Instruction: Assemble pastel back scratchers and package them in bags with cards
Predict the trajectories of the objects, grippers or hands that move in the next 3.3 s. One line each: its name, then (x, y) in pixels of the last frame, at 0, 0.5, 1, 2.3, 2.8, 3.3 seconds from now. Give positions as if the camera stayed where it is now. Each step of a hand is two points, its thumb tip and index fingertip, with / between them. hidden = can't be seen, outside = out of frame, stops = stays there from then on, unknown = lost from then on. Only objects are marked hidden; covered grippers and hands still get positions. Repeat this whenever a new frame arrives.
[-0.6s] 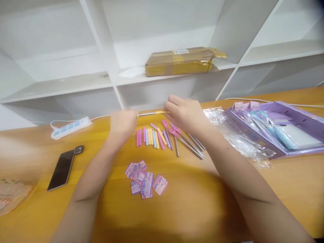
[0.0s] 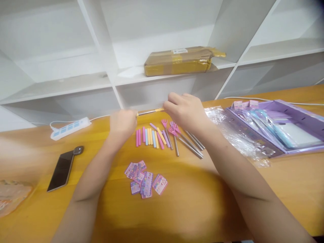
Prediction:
yellow telescopic back scratcher: (147, 112) (145, 102) (164, 86) (168, 83) (169, 80) (167, 80)
left hand: (128, 119)/(132, 122) (112, 111)/(113, 115) (80, 108)/(72, 112) (80, 105)/(70, 111) (81, 106)/(71, 110) (92, 107)/(90, 113)
right hand: (174, 104)/(171, 111) (184, 89)/(182, 98) (249, 60)/(259, 65) unknown

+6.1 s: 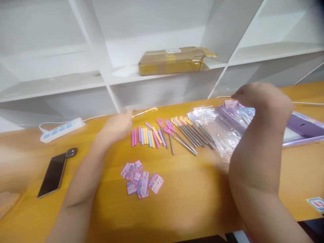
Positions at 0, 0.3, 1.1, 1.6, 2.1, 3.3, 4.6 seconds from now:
yellow telescopic back scratcher: (137, 115) (141, 109) (151, 99) (163, 89) (163, 122) (157, 112) (125, 106)
clear plastic bag: hidden (211, 72) (138, 72) (142, 71) (86, 87) (98, 91) (95, 98)
left hand: (129, 119)/(134, 116) (136, 119)/(141, 121) (161, 122)/(160, 127) (167, 125)/(164, 129) (113, 88)/(110, 99) (147, 108)/(142, 108) (140, 103)/(135, 103)

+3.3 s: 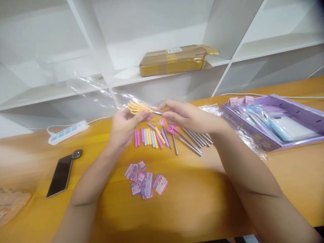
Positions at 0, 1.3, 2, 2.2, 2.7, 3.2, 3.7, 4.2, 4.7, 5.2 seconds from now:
yellow telescopic back scratcher: (159, 113) (128, 108) (120, 104) (119, 103) (128, 105) (131, 104) (130, 105) (123, 101) (125, 104) (124, 104)
clear plastic bag: (101, 95) (99, 101) (112, 101) (114, 101) (124, 102) (124, 100) (121, 99) (112, 93) (110, 94) (110, 93)
left hand: (148, 109)/(144, 109) (141, 104)/(137, 104) (152, 111)/(147, 109) (147, 108)/(141, 106) (153, 111)/(144, 109) (158, 115)/(152, 114) (164, 127)/(157, 116) (156, 127)/(150, 120) (160, 131)/(156, 126) (158, 135)/(157, 131)
right hand: (161, 115)/(159, 116) (167, 115)/(174, 122) (161, 115)/(162, 113) (172, 105)/(162, 103) (162, 122)/(164, 122) (155, 121)/(159, 118) (156, 117)/(155, 116) (156, 116)/(165, 126) (151, 124)/(152, 133) (150, 123)/(157, 138)

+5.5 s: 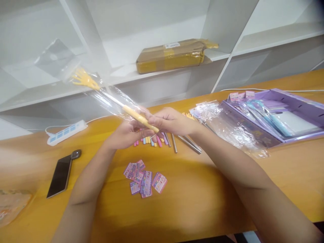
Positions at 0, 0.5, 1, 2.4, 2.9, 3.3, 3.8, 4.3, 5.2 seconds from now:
yellow telescopic back scratcher: (118, 103) (124, 100) (130, 103) (141, 132) (142, 135) (142, 135) (144, 136) (146, 138) (152, 139)
clear plastic bag: (100, 90) (112, 89) (123, 93) (139, 124) (140, 128) (141, 127) (144, 127) (145, 127) (151, 129)
pink printed card: (159, 182) (159, 182) (159, 182) hidden hidden hidden (150, 115) (147, 117) (161, 95)
left hand: (154, 135)/(156, 131) (152, 135)/(157, 136) (150, 141)/(149, 134) (139, 108)/(132, 100) (139, 106)/(133, 99) (139, 107)/(138, 102) (137, 107)/(140, 106) (136, 107)/(142, 107) (148, 123)/(141, 107)
right hand: (147, 121)/(154, 138) (151, 123)/(154, 139) (151, 133)/(156, 144) (162, 182)/(158, 185) (164, 174)/(163, 180) (164, 161)/(158, 168) (151, 113)/(155, 112) (155, 116)/(149, 119) (161, 99)/(166, 95)

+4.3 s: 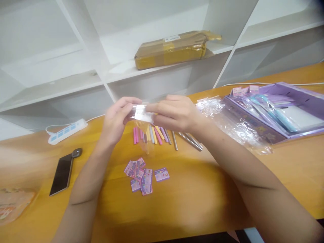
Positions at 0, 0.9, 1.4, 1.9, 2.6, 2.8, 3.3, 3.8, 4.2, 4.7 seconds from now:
clear plastic bag: (144, 125) (150, 127) (150, 128) (146, 128) (147, 130) stops
pink printed card: (144, 114) (157, 90) (159, 83) (153, 92) (145, 105) (145, 106) (148, 116) stops
left hand: (134, 104)/(141, 104) (146, 121)/(138, 104) (143, 116)/(147, 104) (131, 108)/(142, 99) (124, 109)/(142, 99) (125, 109)/(143, 99) (121, 115)/(146, 102) (124, 111)/(143, 99) (147, 124)/(145, 100) (149, 126)/(141, 94)
right hand: (154, 113)/(148, 117) (159, 95)/(164, 91) (165, 86)/(159, 93) (160, 93)/(156, 90) (157, 101)/(150, 99) (160, 101)/(148, 101) (163, 102)/(149, 109) (162, 108)/(148, 111) (152, 112)/(149, 89) (155, 106)/(154, 107)

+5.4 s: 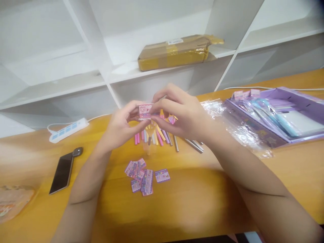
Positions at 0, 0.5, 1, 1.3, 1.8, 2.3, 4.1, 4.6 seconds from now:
yellow telescopic back scratcher: (150, 138) (151, 139) (150, 140) (148, 143) (148, 142) (146, 138) (263, 110) (260, 112)
clear plastic bag: (149, 131) (151, 131) (149, 133) (148, 138) (147, 137) (145, 132) (258, 107) (257, 109)
pink printed card: (148, 111) (152, 111) (148, 114) (147, 119) (144, 119) (139, 115) (242, 91) (242, 94)
left hand: (152, 125)/(150, 110) (150, 121)/(147, 114) (147, 120)/(143, 118) (146, 125)/(140, 124) (145, 125)/(135, 126) (141, 122)/(130, 122) (133, 105)/(135, 109) (132, 105)/(134, 110)
right hand: (154, 117)/(154, 114) (150, 117)/(151, 109) (151, 119)/(156, 119) (150, 124)/(155, 124) (156, 123)/(154, 124) (152, 136)/(149, 132) (264, 113)/(265, 111) (268, 106)/(267, 110)

